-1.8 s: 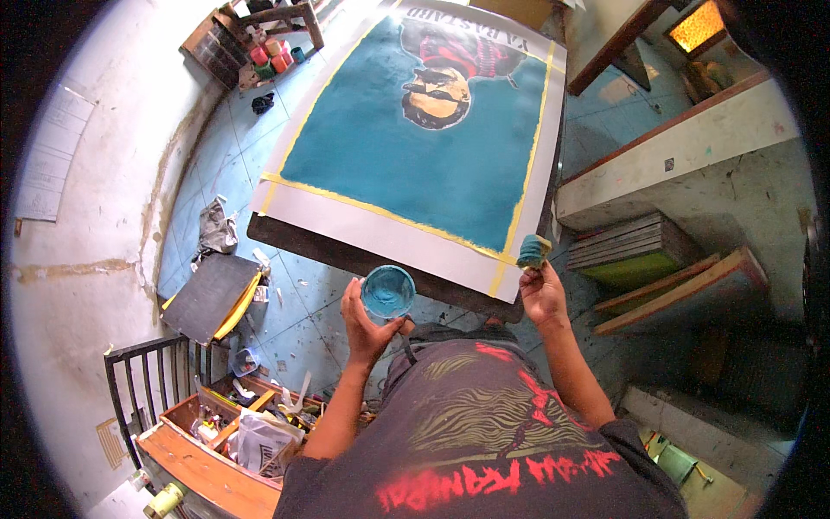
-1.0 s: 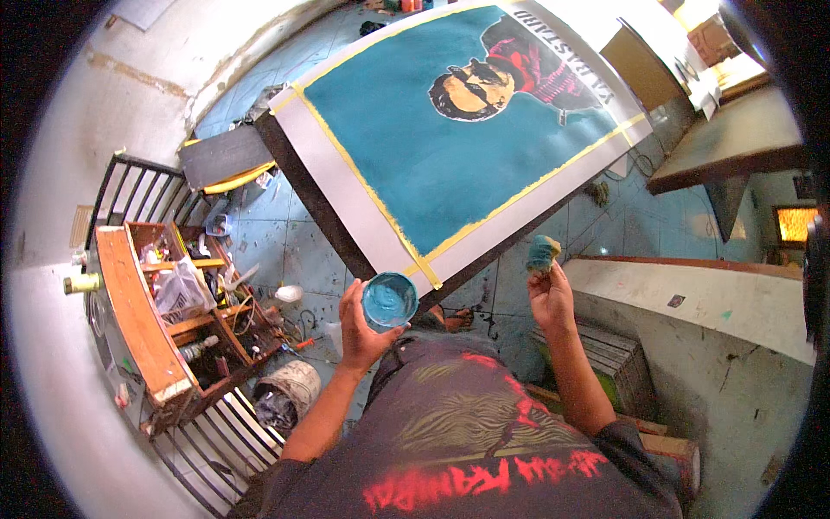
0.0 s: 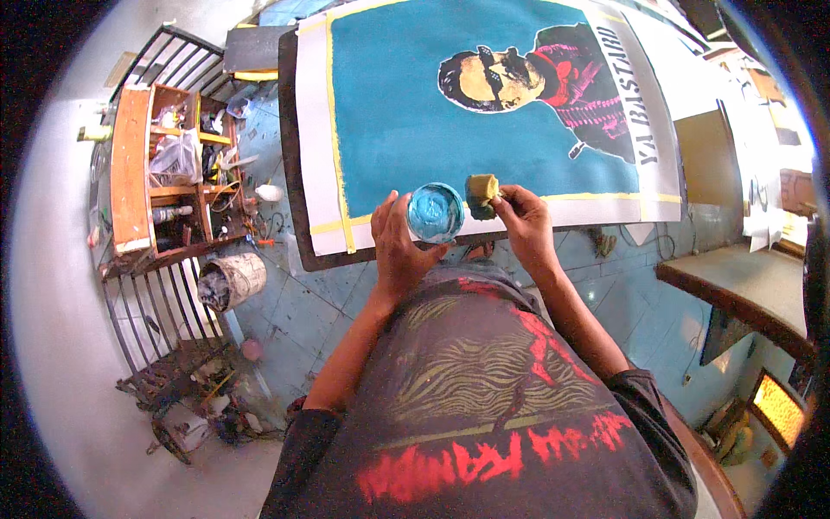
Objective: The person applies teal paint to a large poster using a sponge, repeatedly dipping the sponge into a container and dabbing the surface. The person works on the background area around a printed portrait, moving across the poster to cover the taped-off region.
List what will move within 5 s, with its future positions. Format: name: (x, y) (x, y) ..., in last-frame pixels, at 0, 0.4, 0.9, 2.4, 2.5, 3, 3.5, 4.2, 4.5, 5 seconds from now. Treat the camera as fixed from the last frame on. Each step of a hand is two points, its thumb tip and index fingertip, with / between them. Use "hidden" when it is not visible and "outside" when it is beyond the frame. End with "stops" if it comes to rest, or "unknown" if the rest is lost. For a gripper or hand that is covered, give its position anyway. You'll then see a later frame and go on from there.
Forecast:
clear cup of teal paint: (434, 214) (433, 195) (421, 190) (294, 275) (294, 272) (297, 275) (299, 280) (296, 281) stops
paint-stained yellow sponge: (482, 196) (449, 183) (455, 177) (392, 129) (390, 141) (370, 137) (368, 148) (359, 168) (356, 150) (352, 136)
left hand: (446, 242)/(406, 196) (448, 221)/(408, 178) (436, 214)/(392, 173) (315, 290)/(268, 271) (315, 289)/(267, 270) (319, 289)/(272, 272) (321, 293)/(271, 279) unknown
right hand: (490, 200)/(486, 195) (463, 187)/(462, 177) (470, 169)/(454, 172) (396, 133)/(399, 133) (395, 135)/(398, 136) (378, 133)/(378, 130) (378, 147)/(377, 147) (366, 161)/(368, 162) (366, 145)/(367, 144) (355, 135)/(357, 133)

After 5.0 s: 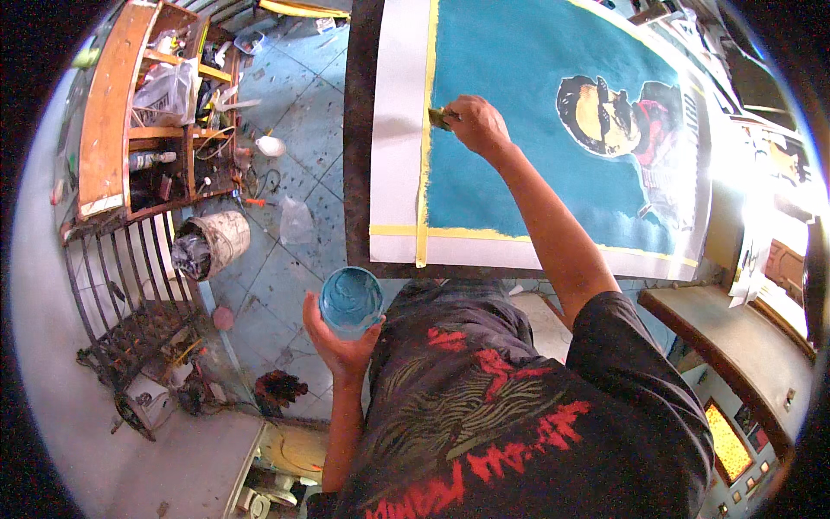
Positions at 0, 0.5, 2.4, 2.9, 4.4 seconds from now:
paint-stained yellow sponge: (440, 119) (434, 124) (436, 145) (436, 147) (433, 174)
right hand: (446, 119)/(445, 116) (445, 120)/(445, 119) (447, 145)/(445, 142) (446, 146)/(446, 143) (441, 181)/(445, 179)

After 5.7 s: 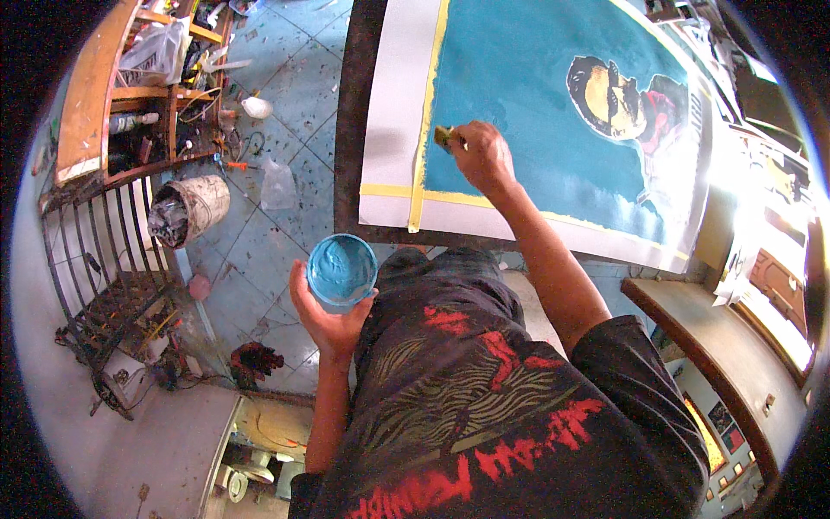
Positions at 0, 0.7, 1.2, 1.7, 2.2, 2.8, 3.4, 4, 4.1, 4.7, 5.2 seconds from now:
clear cup of teal paint: (341, 271) (340, 269) (332, 240) (330, 247) (337, 240) (339, 243) (344, 238) (344, 244) (344, 249) (356, 241) (387, 228)
paint-stained yellow sponge: (445, 138) (465, 133) (465, 102) (499, 108) (479, 115) (476, 140) (475, 159) (496, 104) (490, 87) (534, 136) (574, 217)
left hand: (372, 292)/(301, 264) (367, 291)/(302, 256) (355, 271)/(288, 225) (364, 273)/(293, 232) (368, 266)/(298, 227) (370, 268)/(301, 232) (374, 266)/(305, 227) (375, 272)/(306, 233) (377, 272)/(308, 232) (385, 267)/(320, 231) (403, 256)/(354, 205)
right hand: (452, 144)/(455, 142) (481, 133)/(482, 130) (475, 102)/(477, 104) (509, 113)/(510, 109) (490, 115)/(490, 115) (484, 149)/(485, 148) (487, 160)/(487, 157) (502, 104)/(503, 102) (504, 95)/(504, 95) (541, 141)/(540, 140) (583, 222)/(575, 216)

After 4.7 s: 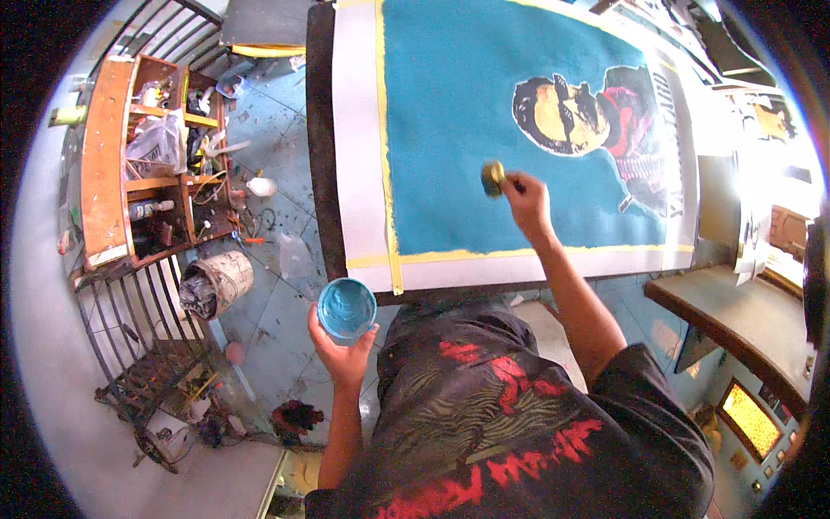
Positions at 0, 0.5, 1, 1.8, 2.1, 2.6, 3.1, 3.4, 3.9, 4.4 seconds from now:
clear cup of teal paint: (346, 310) (368, 296) (409, 265) (480, 222) (481, 225) (409, 265) (361, 309) (351, 314) (345, 311) (349, 306)
paint-stained yellow sponge: (493, 179) (552, 246) (590, 244) (502, 214) (493, 212) (537, 211) (470, 168) (460, 155) (453, 173) (456, 173)
left hand: (373, 328)/(316, 305) (387, 317)/(336, 282) (433, 287)/(376, 253) (487, 250)/(458, 200) (487, 255)/(462, 208) (429, 288)/(376, 255) (386, 326)/(327, 304) (379, 331)/(317, 310) (374, 327)/(314, 305) (373, 327)/(314, 304)
right hand: (499, 183)/(500, 181) (561, 249)/(554, 245) (599, 252)/(594, 251) (518, 225)/(520, 212) (507, 225)/(506, 213) (543, 215)/(541, 209) (479, 172)/(479, 169) (471, 155)/(471, 152) (468, 177)/(467, 177) (466, 167)/(466, 167)

